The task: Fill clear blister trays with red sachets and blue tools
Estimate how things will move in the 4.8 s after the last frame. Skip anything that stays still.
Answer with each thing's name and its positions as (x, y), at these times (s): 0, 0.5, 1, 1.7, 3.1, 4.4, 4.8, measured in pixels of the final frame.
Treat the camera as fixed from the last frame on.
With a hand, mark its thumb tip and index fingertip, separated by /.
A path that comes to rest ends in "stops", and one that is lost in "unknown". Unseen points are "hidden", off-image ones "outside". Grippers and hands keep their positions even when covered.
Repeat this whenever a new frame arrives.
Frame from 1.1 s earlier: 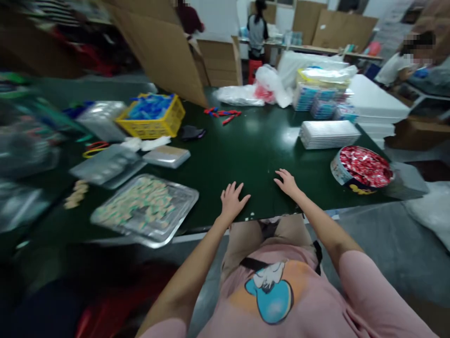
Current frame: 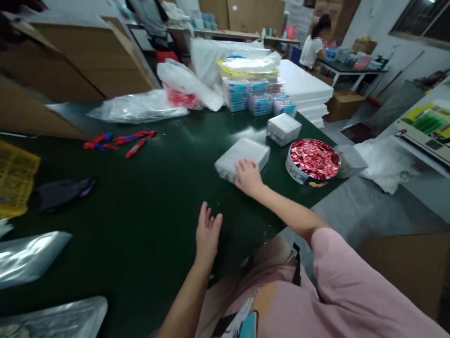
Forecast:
stack of clear blister trays: (242, 158) (217, 233) (194, 274) (161, 304) (154, 303) (146, 297) (145, 298)
clear blister tray: hidden hidden hidden hidden (132, 229) (104, 201) (104, 201)
clear blister tray: hidden hidden hidden hidden hidden (143, 239) (109, 238)
left hand: (219, 214)/(206, 203) (189, 257)/(175, 248) (180, 290)/(168, 274) (192, 260)/(191, 243) (180, 271)/(176, 256) (174, 269)/(171, 253) (174, 269)/(171, 253)
right hand: (239, 180)/(235, 164) (223, 261)/(215, 235) (225, 220)/(221, 213) (199, 237)/(206, 234) (168, 222)/(157, 213) (170, 216)/(173, 216) (154, 248)/(162, 249)

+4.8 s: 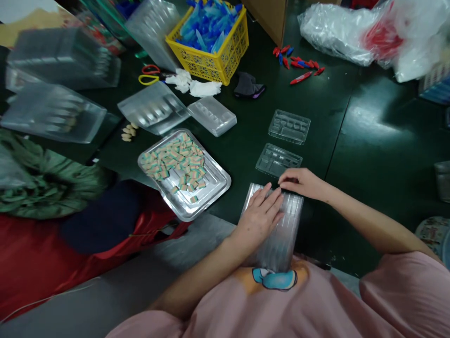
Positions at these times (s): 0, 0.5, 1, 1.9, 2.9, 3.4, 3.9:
clear blister tray: hidden hidden (315, 153) (327, 132) (337, 123) stops
clear blister tray: hidden hidden hidden hidden hidden (280, 174) (272, 126)
right hand: (280, 184)/(279, 186) (285, 194)/(287, 196) (325, 141)/(326, 146) (289, 137)/(283, 128) (285, 195)/(287, 195) (289, 161)/(289, 164) (276, 111)/(277, 111)

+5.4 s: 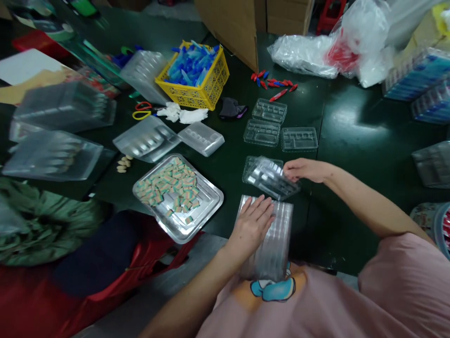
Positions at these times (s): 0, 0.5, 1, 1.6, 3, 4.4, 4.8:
stack of clear blister trays: (266, 238) (257, 236) (257, 236) (257, 236) (269, 226) (255, 234) (255, 234)
clear blister tray: (259, 170) (259, 170) (261, 165) (258, 147) stops
clear blister tray: (300, 139) (299, 137) (300, 119) (300, 114) stops
clear blister tray: (262, 132) (262, 132) (262, 132) (262, 132) (262, 132) (262, 132) (259, 118)
clear blister tray: (274, 178) (308, 169) (308, 169) (303, 170) (297, 150) (296, 135) (299, 130)
left hand: (272, 217)/(275, 208) (261, 194)/(267, 181) (250, 171)/(252, 163) (246, 154)/(246, 141) (274, 225)/(275, 206) (253, 163)/(242, 144) (262, 153)/(252, 132)
right hand: (287, 177)/(289, 177) (310, 146)/(305, 142) (303, 132)/(298, 125) (307, 190)/(300, 175) (275, 201)/(278, 200) (305, 137)/(303, 136) (266, 131)/(265, 126)

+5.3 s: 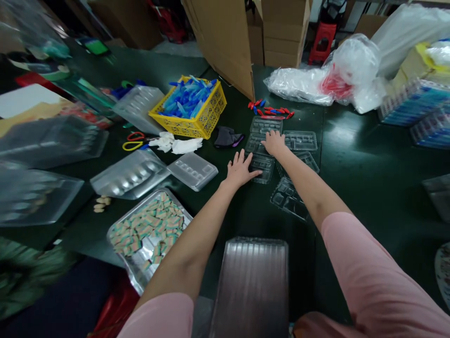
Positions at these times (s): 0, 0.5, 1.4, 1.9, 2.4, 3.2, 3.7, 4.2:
stack of clear blister trays: (252, 288) (252, 288) (252, 288) (252, 288) (252, 288) (260, 267) (260, 267) (262, 273)
clear blister tray: (300, 141) (302, 140) (305, 128) stops
clear blister tray: (302, 163) (302, 163) (300, 151) (303, 148) stops
clear blister tray: (290, 199) (290, 199) (301, 190) (297, 170) stops
left hand: (261, 172)/(252, 154) (265, 174)/(261, 154) (284, 199)/(295, 191) (286, 183)/(295, 171) (214, 230)/(213, 208) (266, 288)/(265, 255) (272, 286)/(276, 263) (271, 288)/(275, 267)
right hand: (261, 140)/(266, 134) (297, 146)/(299, 141) (305, 151)/(308, 144) (309, 155)/(311, 146) unknown

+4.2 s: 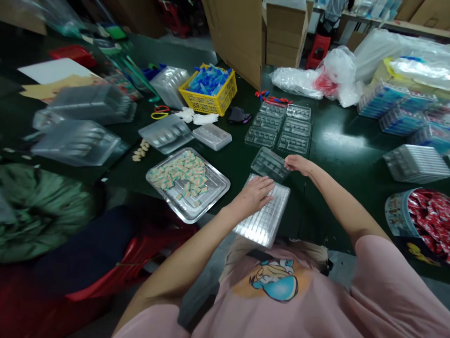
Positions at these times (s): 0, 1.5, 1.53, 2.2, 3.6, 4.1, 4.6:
clear blister tray: (270, 163) (252, 152) stops
clear blister tray: hidden hidden hidden (276, 171) (288, 157) stops
right hand: (280, 163)/(285, 166) (277, 186)/(277, 186) (277, 186)/(277, 186) (288, 166)/(289, 168) (276, 186)/(277, 188) stops

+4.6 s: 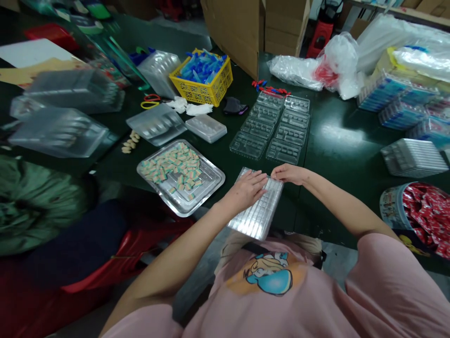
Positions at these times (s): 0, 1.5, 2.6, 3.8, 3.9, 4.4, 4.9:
stack of clear blister trays: (255, 204) (304, 195) (304, 196) (299, 199) (299, 199) (299, 199) (295, 195)
clear blister tray: hidden hidden (335, 182) (342, 174) (335, 177) stops
left hand: (266, 191)/(269, 182) (306, 189)/(310, 181) (306, 190)/(309, 182) (349, 159)/(350, 151) (409, 141)/(428, 107) unknown
right hand: (272, 180)/(273, 180) (321, 168)/(317, 163) (347, 171)/(346, 172) (334, 192)/(344, 164) (330, 193)/(341, 169) (331, 197)/(339, 174) (337, 191)/(335, 176)

